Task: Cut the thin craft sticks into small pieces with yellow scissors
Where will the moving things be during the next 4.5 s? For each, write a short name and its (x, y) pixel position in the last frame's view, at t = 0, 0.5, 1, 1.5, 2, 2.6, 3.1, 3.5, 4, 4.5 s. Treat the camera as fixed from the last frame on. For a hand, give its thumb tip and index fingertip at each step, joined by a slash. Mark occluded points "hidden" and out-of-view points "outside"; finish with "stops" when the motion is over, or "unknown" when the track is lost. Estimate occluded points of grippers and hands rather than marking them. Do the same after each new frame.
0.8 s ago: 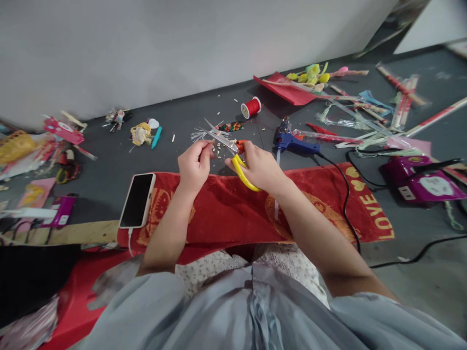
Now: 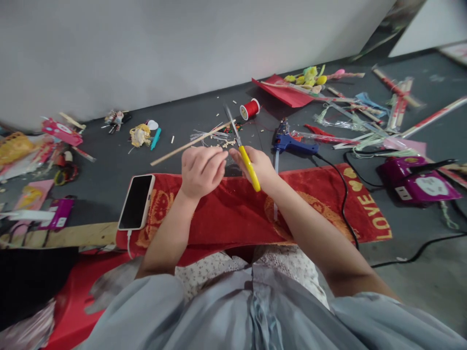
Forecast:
yellow-handled scissors: (242, 149) (236, 148) (234, 147) (233, 147) (240, 143) (234, 157) (233, 156) (233, 155) (241, 148) (243, 146)
thin wooden craft stick: (191, 144) (178, 141) (178, 141) (177, 140) (186, 133) (194, 151) (195, 152) (195, 151) (192, 151) (194, 155)
left hand: (224, 162)/(223, 152) (260, 189)/(234, 147) (255, 180)/(236, 150) (255, 180)/(235, 151) (231, 168)/(223, 145) (209, 146)/(210, 145) (207, 145)/(210, 145) (207, 145)/(210, 144) (205, 145)/(206, 145) (201, 148)/(203, 150)
right hand: (228, 149)/(238, 165) (222, 154)/(227, 167) (221, 153)/(225, 167) (221, 152)/(225, 167) (227, 146)/(232, 162) (220, 161)/(237, 172) (221, 160)/(239, 173) (222, 159)/(240, 173) (230, 142)/(238, 165) (234, 140)/(238, 165)

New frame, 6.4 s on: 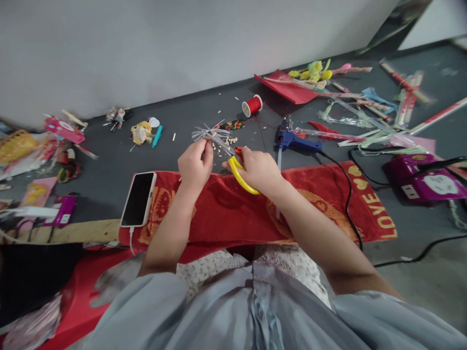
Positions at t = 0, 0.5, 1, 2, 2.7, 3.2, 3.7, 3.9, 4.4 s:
thin wooden craft stick: (204, 147) (209, 144) (206, 147) (190, 141) (183, 130) (180, 130) (178, 136) (178, 137) (196, 142)
left hand: (209, 143)/(212, 143) (222, 154)/(221, 163) (211, 146)/(206, 140) (214, 155)/(215, 148) (254, 187)/(237, 142) (253, 183)/(237, 145) (256, 182)/(237, 145) (255, 184)/(235, 141) (212, 153)/(208, 141)
right hand: (221, 162)/(241, 162) (225, 151)/(238, 161) (225, 153)/(239, 162) (222, 156)/(237, 164) (219, 156)/(224, 165) (219, 154)/(225, 165) (219, 155)/(225, 165) (218, 155)/(224, 165) (224, 154)/(241, 157)

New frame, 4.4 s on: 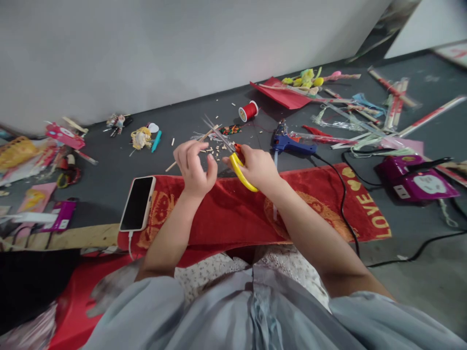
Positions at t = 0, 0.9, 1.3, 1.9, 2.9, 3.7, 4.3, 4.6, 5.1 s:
yellow-handled scissors: (233, 155) (236, 158) (235, 158) (241, 149) (233, 150) (229, 153) (232, 152) stops
thin wooden craft stick: (195, 147) (205, 149) (205, 148) (195, 139) (186, 143) (182, 144) (188, 146) (203, 146) (203, 146)
left hand: (210, 157)/(206, 145) (210, 150)/(216, 150) (210, 150)/(215, 149) (235, 172)/(229, 149) (247, 183)/(230, 143) (245, 180)/(232, 147) (234, 176)/(228, 146) (210, 155)/(212, 150) (208, 148)/(209, 148)
right hand: (222, 158)/(239, 160) (222, 164)/(240, 161) (223, 161)/(239, 166) (226, 150)/(236, 163) (217, 170)/(228, 169) (217, 169)/(225, 170) (221, 161)/(234, 165) (228, 162)/(238, 156) (226, 162)/(236, 155)

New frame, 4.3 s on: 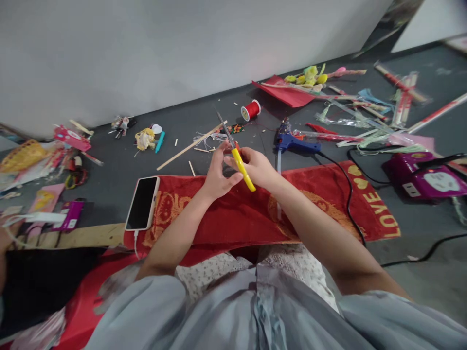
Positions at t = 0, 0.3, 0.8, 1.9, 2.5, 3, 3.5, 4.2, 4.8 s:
thin wooden craft stick: (191, 146) (205, 145) (205, 145) (206, 147) (205, 147) stops
left hand: (237, 175)/(230, 145) (213, 154)/(214, 150) (211, 148)/(211, 148) (214, 149)/(215, 151) (212, 148)/(215, 151) (213, 148)/(217, 153) (215, 149)/(216, 154) (216, 150)/(221, 152) (216, 151)/(218, 156)
right hand: (223, 161)/(237, 164) (231, 161)/(240, 155) (228, 161)/(238, 154) (229, 161)/(240, 158) (228, 162)/(238, 157) (228, 163)/(238, 158) (227, 164)/(240, 162) (224, 167)/(237, 155) (227, 165)/(240, 164)

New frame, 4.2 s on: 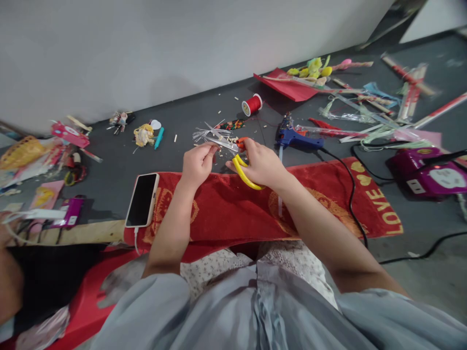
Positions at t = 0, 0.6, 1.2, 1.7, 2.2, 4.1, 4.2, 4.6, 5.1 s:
yellow-handled scissors: (237, 154) (237, 156) (243, 144) (240, 145) (237, 149) (235, 153) (238, 150) (246, 144) (239, 153)
thin wooden craft stick: (204, 145) (204, 146) (192, 137) (188, 137) (186, 144) (184, 155) (187, 148) (201, 148) (202, 154)
left hand: (216, 146)/(221, 148) (216, 147)/(218, 152) (229, 162)/(233, 151) (250, 173)/(234, 138) (252, 184)/(237, 138) unknown
right hand: (224, 163)/(238, 151) (228, 162)/(240, 161) (228, 149)/(235, 157) (223, 152)/(230, 159) (221, 164)/(231, 164) (218, 165)/(230, 162) (221, 160)/(234, 161) (235, 152)/(247, 159) (231, 159)/(242, 154)

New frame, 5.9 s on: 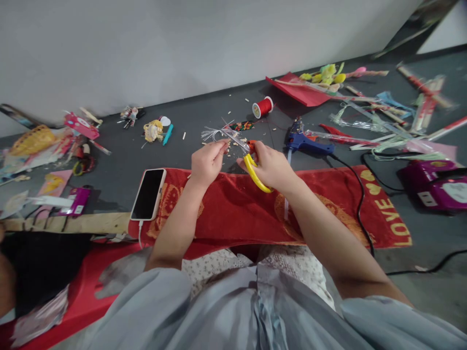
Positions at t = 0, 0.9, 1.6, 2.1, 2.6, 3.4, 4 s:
yellow-handled scissors: (248, 154) (258, 142) (247, 149) (246, 146) (245, 147) (243, 148) (263, 137)
thin wooden craft stick: (212, 152) (209, 131) (198, 136) (198, 132) (197, 134) (197, 138) (213, 120)
left hand: (225, 146)/(229, 145) (253, 171)/(246, 144) (264, 190)/(241, 136) (260, 183)/(241, 132) (260, 183)/(249, 139) (258, 185)/(247, 141) (252, 171)/(243, 134)
right hand: (237, 160)/(248, 155) (241, 147)/(248, 159) (230, 156)/(237, 161) (226, 161)/(235, 162) unknown

